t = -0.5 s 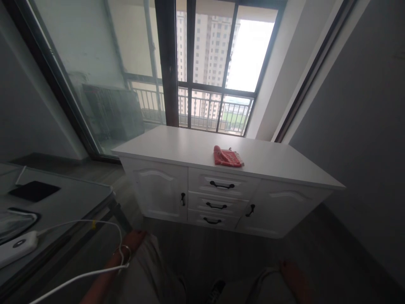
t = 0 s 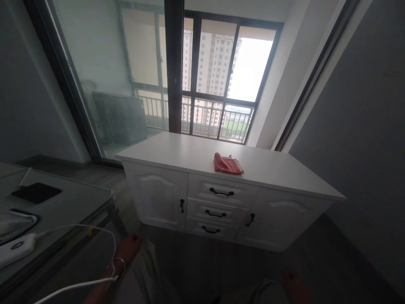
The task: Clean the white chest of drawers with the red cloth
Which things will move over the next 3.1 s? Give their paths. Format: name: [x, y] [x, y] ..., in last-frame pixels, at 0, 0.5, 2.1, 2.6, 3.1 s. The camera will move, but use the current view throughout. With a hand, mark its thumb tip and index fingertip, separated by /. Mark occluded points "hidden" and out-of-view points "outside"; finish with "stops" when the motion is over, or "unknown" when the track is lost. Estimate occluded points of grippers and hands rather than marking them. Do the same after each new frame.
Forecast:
left hand: [139, 236]/[140, 244] [150, 235]/[150, 237] [187, 224]/[183, 228] [186, 222]/[182, 230] [186, 221]/[180, 229]
right hand: [278, 266]/[282, 280] [266, 254]/[268, 266] unknown

